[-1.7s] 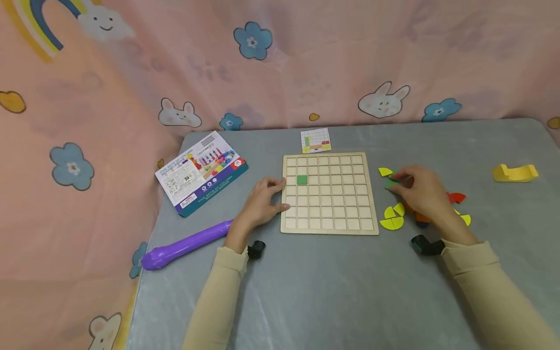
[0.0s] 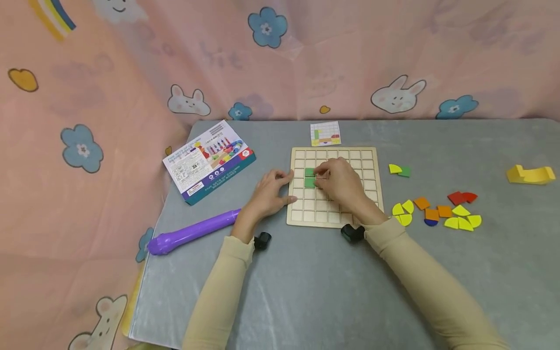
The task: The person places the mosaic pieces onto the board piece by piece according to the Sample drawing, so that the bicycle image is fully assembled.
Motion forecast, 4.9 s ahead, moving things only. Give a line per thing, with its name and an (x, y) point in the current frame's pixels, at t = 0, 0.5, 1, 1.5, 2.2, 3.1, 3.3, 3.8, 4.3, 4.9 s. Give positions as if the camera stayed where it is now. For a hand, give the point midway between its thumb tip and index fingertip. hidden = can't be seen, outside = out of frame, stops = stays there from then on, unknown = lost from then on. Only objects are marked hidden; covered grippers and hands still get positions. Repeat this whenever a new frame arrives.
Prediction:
green square tile: (404, 171) (404, 171) (405, 176) (404, 174) (318, 185) (309, 193) stops
right hand: (324, 177) (409, 171) (417, 172) (413, 175) (329, 184) (319, 192) (321, 190) (362, 176) (399, 169) (398, 172)

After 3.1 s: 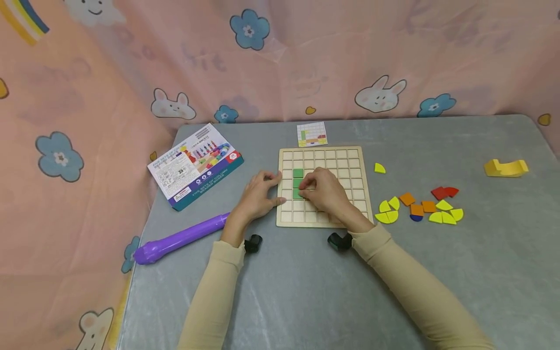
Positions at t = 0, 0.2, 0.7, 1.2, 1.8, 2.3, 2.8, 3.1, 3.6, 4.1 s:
yellow quarter-circle tile: (380, 168) (380, 168) (380, 168) (380, 168) (378, 169) (368, 164) (324, 174) (313, 173) stops
right hand: (307, 192) (310, 190) (349, 175) (384, 167) (383, 169) (373, 164) (331, 170) (320, 171) (315, 173) (329, 177)

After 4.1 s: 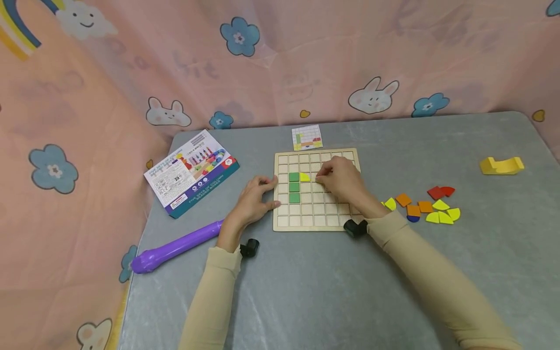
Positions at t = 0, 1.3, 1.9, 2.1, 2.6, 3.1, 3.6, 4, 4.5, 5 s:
yellow quarter-circle tile: hidden (379, 210) (324, 199) (306, 201) (285, 208) stops
right hand: (324, 179) (382, 209) (332, 197) (313, 197) (293, 204) (289, 207) (297, 207) (349, 200) (395, 204) (389, 205)

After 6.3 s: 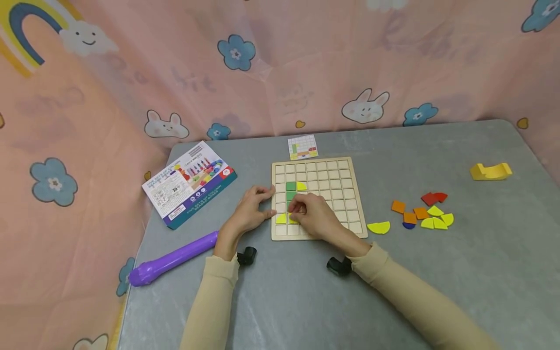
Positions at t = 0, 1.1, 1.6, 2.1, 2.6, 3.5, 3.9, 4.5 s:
yellow quarter-circle tile: (374, 227) hidden (373, 227) (370, 222) (373, 217) (297, 223) (282, 229) (281, 229)
right hand: (298, 214) (355, 220) (378, 228) (375, 221) (377, 216) (305, 221) (288, 225) (295, 222)

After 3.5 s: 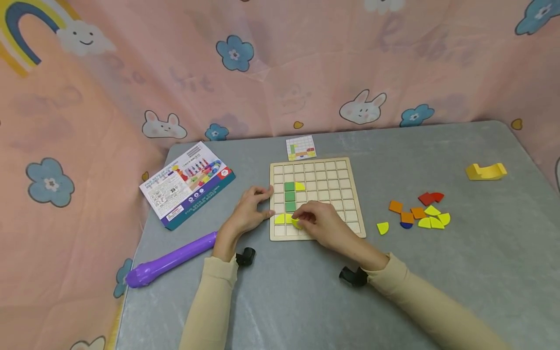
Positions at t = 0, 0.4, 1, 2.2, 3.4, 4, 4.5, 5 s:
yellow quarter-circle tile: (296, 223) (280, 229) stops
yellow quarter-circle tile: (383, 227) (383, 227) (383, 227) (381, 229) (294, 228) stops
right hand: (304, 221) (287, 226) (294, 222) (384, 230) (300, 229) (298, 231) (299, 228) (347, 221)

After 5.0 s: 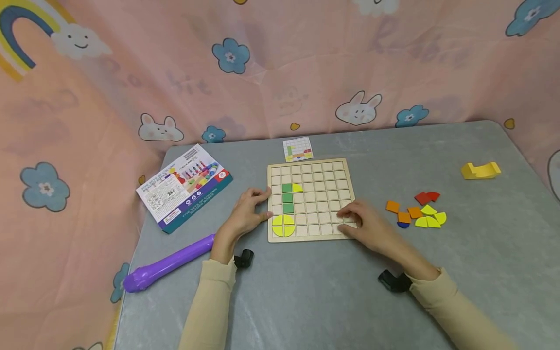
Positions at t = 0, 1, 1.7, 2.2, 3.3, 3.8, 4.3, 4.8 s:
orange square tile: (392, 206) (389, 208) (329, 216) (303, 218) stops
right hand: (345, 222) (391, 208) (333, 216) (308, 218) (329, 217) (384, 215) (405, 216) (398, 219)

